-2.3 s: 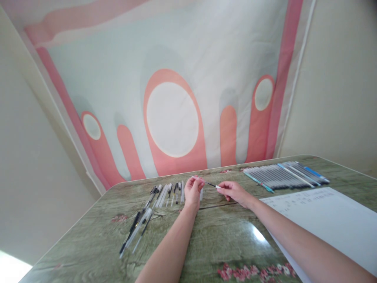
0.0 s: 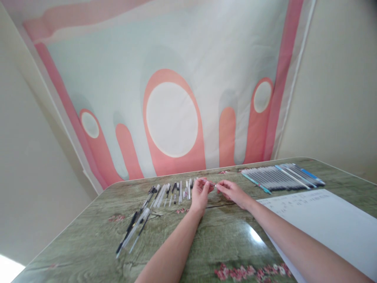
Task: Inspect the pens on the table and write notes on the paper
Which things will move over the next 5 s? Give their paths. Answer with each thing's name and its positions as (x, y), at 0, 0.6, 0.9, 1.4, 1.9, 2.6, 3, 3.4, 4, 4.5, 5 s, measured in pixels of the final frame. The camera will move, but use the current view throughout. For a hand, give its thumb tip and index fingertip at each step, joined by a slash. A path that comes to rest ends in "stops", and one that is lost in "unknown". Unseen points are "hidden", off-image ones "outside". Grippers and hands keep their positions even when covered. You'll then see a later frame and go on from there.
pink and white pen: (216, 186) (216, 187) (216, 186) (216, 186) (215, 187) (215, 187) (215, 186) (215, 187) (215, 188) (215, 185) (219, 175)
left hand: (209, 183)/(206, 180) (209, 183)/(207, 180) (208, 183)/(206, 180) (208, 183)/(206, 180) (208, 183)/(206, 181) (209, 183)/(208, 182) (205, 181)/(206, 180) (205, 181)/(207, 179) (205, 181)/(208, 180) (200, 179)/(201, 177) (203, 180)/(204, 178)
right hand: (218, 187)/(219, 190) (217, 190)/(220, 189) (219, 186)/(217, 192) (218, 186)/(218, 192) (217, 188)/(218, 192) (218, 187)/(218, 195) (217, 189)/(218, 190) (217, 190)/(220, 193) (217, 191)/(218, 196) (221, 183)/(216, 187) (235, 172)/(229, 170)

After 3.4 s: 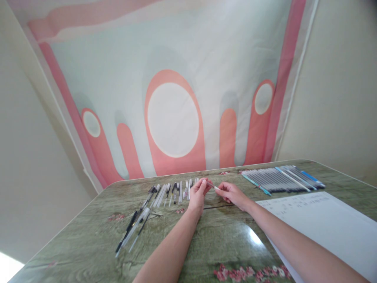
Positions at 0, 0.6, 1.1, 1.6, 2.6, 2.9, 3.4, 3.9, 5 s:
pink and white pen: (216, 188) (215, 189) (215, 186) (219, 176) (221, 177) (225, 176) (257, 156) (279, 194) (279, 196)
translucent pink pen front barrel: (209, 184) (208, 183) (206, 181) (209, 179) (212, 180) (216, 181) (238, 155) (264, 197) (266, 202)
left hand: (205, 182)/(208, 180) (206, 182)/(208, 181) (200, 179)/(202, 177) (203, 181)/(204, 178) (205, 182)/(207, 184) (213, 185)/(214, 187) (233, 197)/(236, 194) (271, 244)/(273, 227) (266, 236)/(270, 223)
right hand: (217, 191)/(220, 193) (217, 191)/(218, 197) (222, 184)/(216, 188) (235, 173)/(229, 171) (230, 178)/(227, 172) (231, 175)/(227, 172) (243, 155)/(237, 154) (260, 196)/(261, 198) (262, 203)/(265, 207)

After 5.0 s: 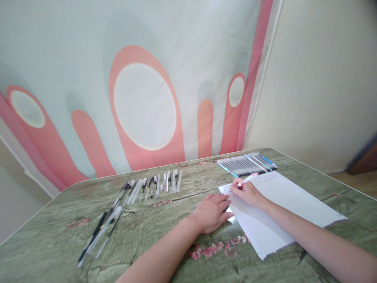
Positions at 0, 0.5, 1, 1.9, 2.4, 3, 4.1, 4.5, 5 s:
pink and white pen: (245, 180) (245, 181) (245, 180) (245, 181) (247, 179) (242, 186) (217, 187) (211, 179) (220, 165)
translucent pink pen front barrel: (235, 186) (235, 186) (235, 187) (236, 186) (236, 185) (231, 182) (214, 179) (207, 172) (217, 163)
left hand: (233, 216)/(237, 204) (233, 215)/(236, 204) (233, 216)/(234, 204) (233, 217)/(234, 204) (233, 216)/(234, 204) (230, 212)/(228, 201) (228, 206)/(229, 202) (224, 203)/(225, 196) (224, 205)/(226, 194)
right hand: (232, 188)/(234, 190) (232, 188)/(235, 190) (233, 188)/(235, 191) (233, 188)/(236, 190) (234, 186)/(236, 189) (231, 185)/(229, 183) (214, 181)/(209, 174) (213, 178)/(212, 177) (222, 170)/(222, 168)

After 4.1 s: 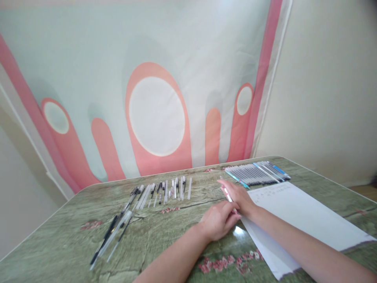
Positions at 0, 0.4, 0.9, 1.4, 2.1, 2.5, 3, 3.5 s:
pink and white pen: (228, 196) (221, 187) (229, 173) stops
translucent pink pen front barrel: (223, 187) (216, 179) (226, 170) hidden hidden hidden hidden hidden
left hand: (239, 217)/(240, 212) (235, 213)/(236, 206) (235, 215)/(236, 204) (234, 214)/(237, 205) (234, 215)/(236, 207) (235, 215)/(236, 211) (235, 215)/(236, 213) (197, 188)/(199, 186)
right hand: (224, 190)/(218, 181) (222, 186)/(221, 185) (231, 178)/(231, 176) (230, 175)/(233, 169) (230, 173)/(232, 168) (232, 173)/(234, 168) (234, 173)/(236, 167) (229, 174)/(229, 169)

